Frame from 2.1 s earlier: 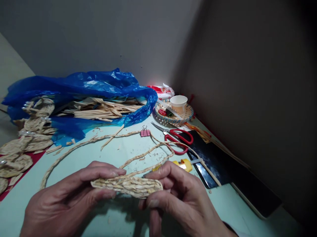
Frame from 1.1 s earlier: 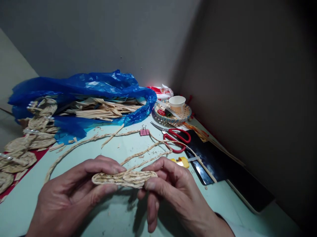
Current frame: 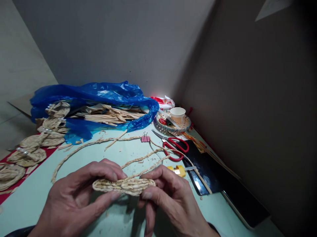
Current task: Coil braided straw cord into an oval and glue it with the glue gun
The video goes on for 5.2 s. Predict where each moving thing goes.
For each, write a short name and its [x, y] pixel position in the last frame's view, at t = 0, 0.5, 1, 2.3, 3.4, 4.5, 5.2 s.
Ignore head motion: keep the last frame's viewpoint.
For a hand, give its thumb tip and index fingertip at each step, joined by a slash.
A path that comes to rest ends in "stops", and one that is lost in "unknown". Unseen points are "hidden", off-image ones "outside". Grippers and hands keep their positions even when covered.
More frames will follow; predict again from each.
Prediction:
braided straw cord with oval coil: [124, 186] [124, 185] [124, 187] [125, 186] [133, 177] [135, 174] [167, 135]
left hand: [116, 186]/[114, 182] [119, 184]/[115, 164] [122, 184]/[113, 168] [122, 184]/[115, 162] [91, 153]/[105, 156] [123, 175]/[118, 192] [96, 200]/[110, 203]
right hand: [141, 187]/[142, 188] [139, 188]/[141, 188] [139, 191]/[142, 190] [138, 191]/[141, 188] [148, 189]/[151, 177] [150, 182]/[153, 174] [178, 143]/[181, 142]

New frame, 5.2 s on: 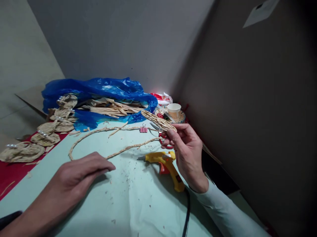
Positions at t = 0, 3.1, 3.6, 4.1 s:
braided straw cord with oval coil: [159, 122] [130, 155] [132, 161] [133, 169]
right hand: [167, 127]/[170, 128] [148, 159]/[136, 148] [146, 160]/[134, 153] [142, 172]/[132, 158]

